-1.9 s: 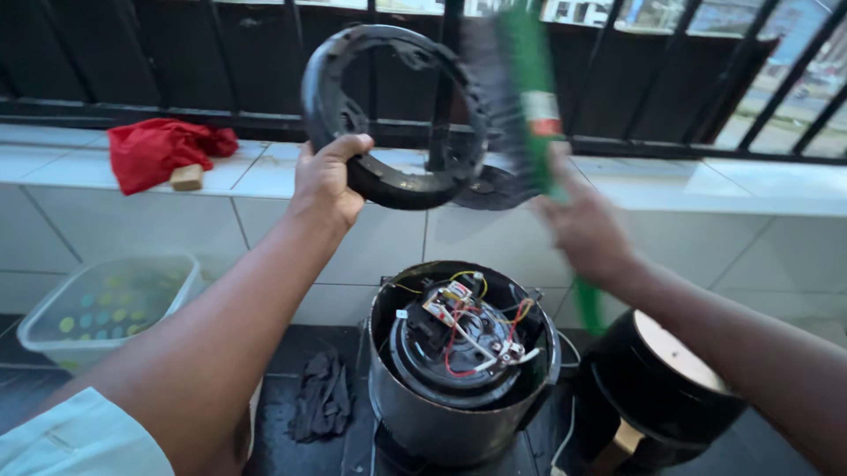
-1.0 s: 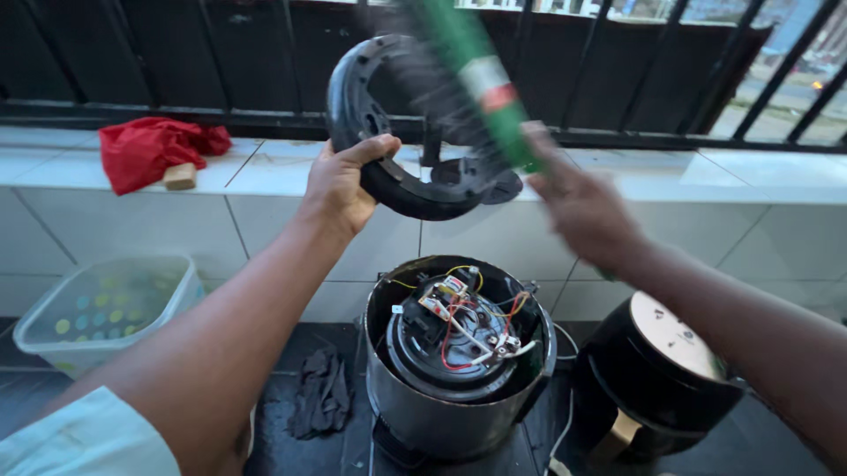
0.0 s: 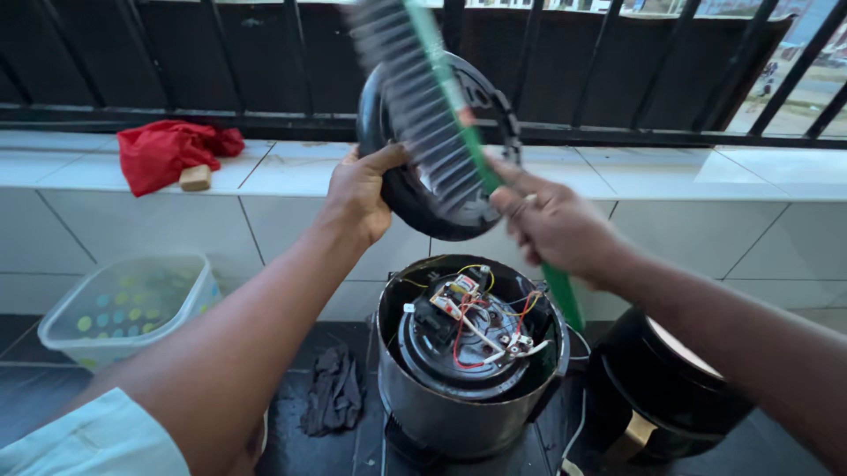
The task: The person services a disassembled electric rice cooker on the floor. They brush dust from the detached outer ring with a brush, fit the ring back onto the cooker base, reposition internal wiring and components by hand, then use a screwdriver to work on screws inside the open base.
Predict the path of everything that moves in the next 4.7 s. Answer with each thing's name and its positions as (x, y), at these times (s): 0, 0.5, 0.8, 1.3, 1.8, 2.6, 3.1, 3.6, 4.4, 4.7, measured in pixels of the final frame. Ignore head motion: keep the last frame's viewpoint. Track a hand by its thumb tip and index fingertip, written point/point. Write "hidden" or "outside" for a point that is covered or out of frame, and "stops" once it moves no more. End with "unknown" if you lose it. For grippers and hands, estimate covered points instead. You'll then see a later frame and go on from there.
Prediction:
black plastic outer ring: (441, 145) (456, 135) (449, 150) (426, 135) (389, 98) (378, 102) (474, 164) (448, 127) (386, 124) (403, 130)
green hand brush: (463, 132) (459, 133) (526, 102) (539, 98) (530, 95) (486, 146) (592, 116) (586, 120) (492, 136) (563, 135)
left hand: (403, 146)/(398, 134) (397, 138)/(406, 133) (403, 141)/(408, 141) (362, 120)/(383, 125) (329, 114)/(355, 112) (340, 124)/(358, 119) (361, 111)/(401, 123) (424, 157)/(429, 151) (374, 145)/(354, 124) (376, 144)/(373, 133)
right hand: (507, 200)/(502, 162) (513, 200)/(507, 157) (538, 167)/(539, 116) (552, 171)/(560, 120) (559, 161)/(552, 107) (557, 198)/(541, 158) (565, 152)/(559, 169) (551, 142)/(550, 159) (533, 197)/(535, 181) (558, 184)/(580, 177)

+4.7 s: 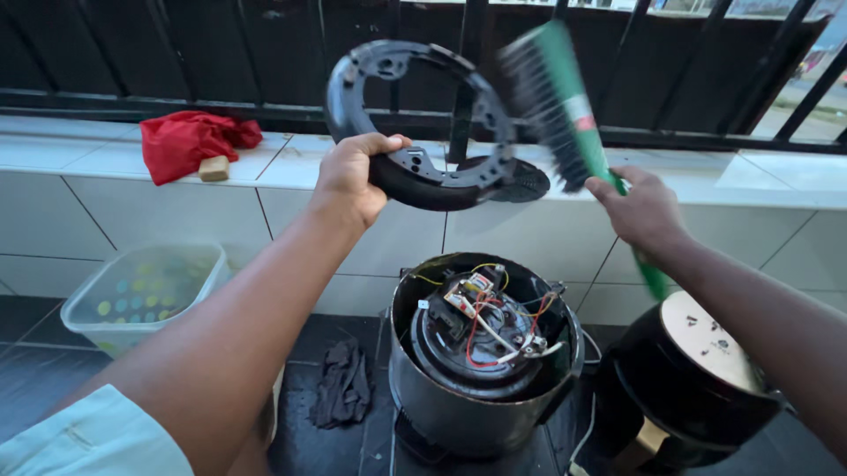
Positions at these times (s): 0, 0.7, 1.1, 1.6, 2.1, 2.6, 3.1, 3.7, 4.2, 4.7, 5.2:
black plastic outer ring: (421, 126) (471, 113) (448, 116) (413, 93) (407, 114) (388, 110) (379, 112) (472, 154) (522, 203) (503, 182) (530, 176)
green hand brush: (582, 135) (582, 124) (477, 113) (529, 114) (500, 145) (468, 181) (550, 135) (614, 175) (598, 344) (589, 404) (589, 404)
left hand: (394, 139)/(391, 129) (456, 159)/(469, 160) (433, 153)/(438, 146) (404, 135)/(411, 133) (392, 146)/(398, 142) (349, 119)/(369, 123) (345, 121)/(356, 117) (426, 163)/(427, 164) (469, 218)/(437, 195) (457, 190)/(438, 179) (432, 157)/(437, 188)
right hand: (576, 184)/(599, 178) (536, 149)/(541, 166) (517, 171)/(507, 143) (568, 167)/(561, 135) (548, 199)/(541, 168) (542, 212)/(524, 170) (585, 185)/(576, 167) (598, 232)/(633, 219) (575, 341)/(574, 357) (595, 190)/(575, 209) (602, 189)/(604, 201)

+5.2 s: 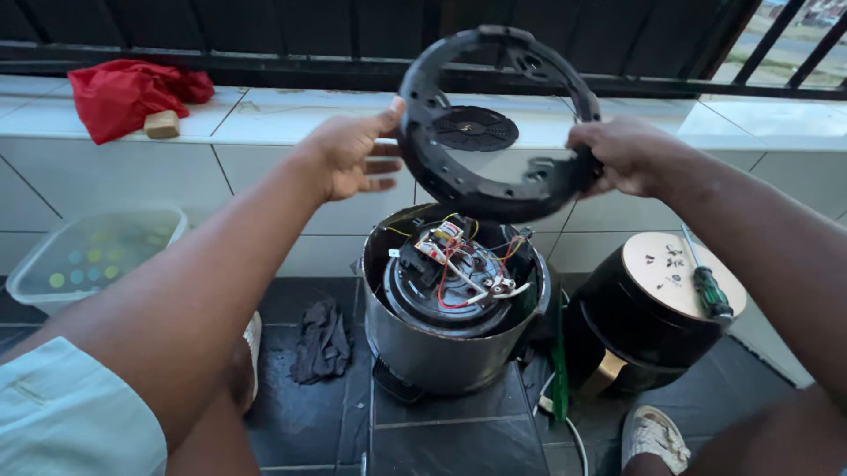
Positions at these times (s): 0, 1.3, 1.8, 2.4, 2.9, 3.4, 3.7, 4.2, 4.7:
black plastic outer ring: (499, 124) (474, 96) (428, 81) (406, 83) (411, 86) (405, 85) (432, 81) (455, 129) (429, 115)
small black wired connector: (523, 233) (523, 233) (523, 233) (488, 193) (507, 202) (496, 200) (496, 241) (509, 243) (521, 236)
left hand: (398, 106)/(405, 140) (418, 143)/(395, 117) (390, 148)/(411, 155) (388, 146)/(413, 172) (391, 150)/(421, 192) (395, 149)/(429, 183) (391, 137)/(408, 164) (387, 148)/(357, 121) (370, 136)/(355, 139)
right hand: (569, 136)/(572, 149) (568, 142)/(558, 123) (525, 218)/(540, 234) (488, 214)/(495, 205) (500, 217)/(497, 198) (490, 217)/(486, 208) (495, 256)/(501, 252) (518, 269)/(515, 256) (545, 250)/(529, 229)

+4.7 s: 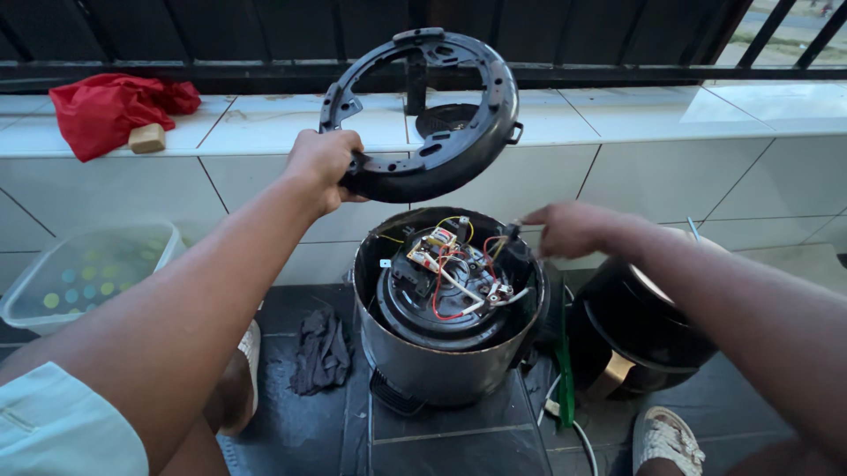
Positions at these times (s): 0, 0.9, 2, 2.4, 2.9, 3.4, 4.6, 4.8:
black plastic outer ring: (420, 116) (473, 136) (469, 121) (480, 110) (470, 123) (452, 164) (453, 157) (430, 111)
left hand: (360, 141)/(345, 144) (379, 107)/(379, 83) (403, 152)/(402, 160) (412, 133)/(376, 144) (411, 145)/(415, 156) (384, 151)/(382, 172) (369, 191)/(374, 198) (359, 175)/(368, 190)
right hand: (546, 249)/(529, 227) (547, 162)/(538, 176) (525, 126)/(517, 132) (546, 138)/(534, 140) (541, 151)/(554, 131) (547, 156)/(538, 156) (559, 161)/(544, 153) (519, 235)/(509, 202)

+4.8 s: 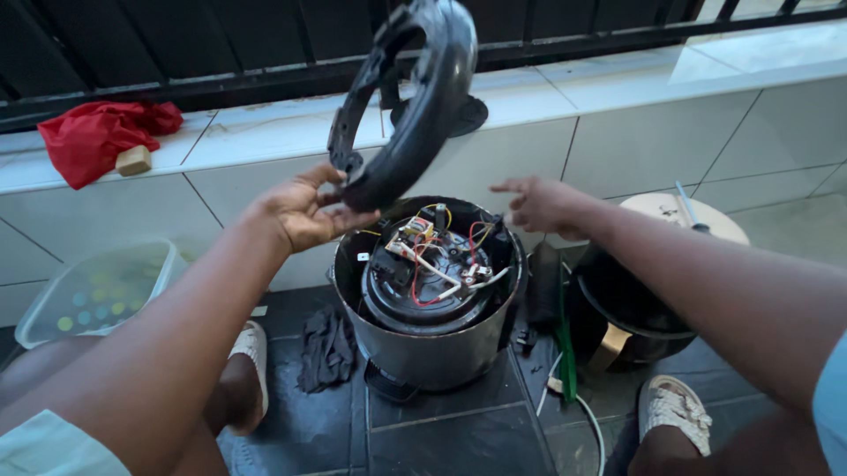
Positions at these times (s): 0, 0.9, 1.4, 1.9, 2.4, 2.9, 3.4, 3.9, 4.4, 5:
black plastic outer ring: (404, 103) (405, 99) (418, 128) (443, 175) (468, 222) (462, 239) (465, 244) (461, 247) (459, 247) (447, 233)
small black wired connector: (495, 221) (485, 187) (505, 212) (494, 216) (480, 222) stops
left hand: (341, 175)/(353, 189) (332, 165)/(341, 174) (344, 185)/(350, 197) (387, 199)/(386, 209) (363, 200)/(360, 208) (364, 231)/(371, 250) (368, 259)/(370, 267) (365, 254)/(364, 260) (359, 235)/(362, 244) (375, 209)/(365, 228)
right hand: (507, 218)/(494, 185) (499, 193)/(491, 181) (511, 227)/(521, 220) (515, 155)/(506, 173) (533, 191)/(537, 189) (525, 200)/(526, 195) (526, 205)/(528, 198) (518, 206)/(517, 206) (514, 200)/(522, 197) (505, 194)/(512, 195)

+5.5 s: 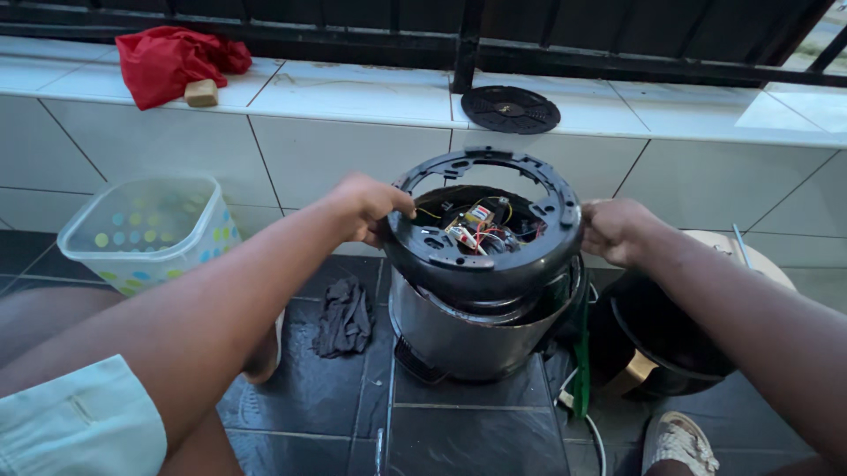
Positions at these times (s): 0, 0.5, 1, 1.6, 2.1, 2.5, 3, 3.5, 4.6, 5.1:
black plastic outer ring: (483, 222) (490, 230) (489, 237) (487, 244) (486, 243) (485, 245) (482, 242) (484, 241) (482, 250) (482, 249)
small black wired connector: (543, 222) (543, 222) (543, 222) (543, 222) (543, 222) (543, 222) (543, 222) (543, 222) (535, 221) (514, 189)
left hand: (412, 212)/(407, 214) (421, 214)/(408, 216) (428, 220)/(401, 221) (430, 221)/(401, 210) (435, 213)/(419, 201) (423, 228)/(416, 196) (439, 227)/(412, 188) (469, 198)/(456, 180) (511, 236)/(509, 228) (497, 229)/(502, 224)
right hand: (580, 207)/(560, 208) (594, 166)/(539, 214) (550, 196)/(546, 219) (558, 225)/(559, 229) (559, 226)/(564, 237) (556, 236)/(566, 237) (580, 223)/(568, 228) (558, 225)/(561, 228) stops

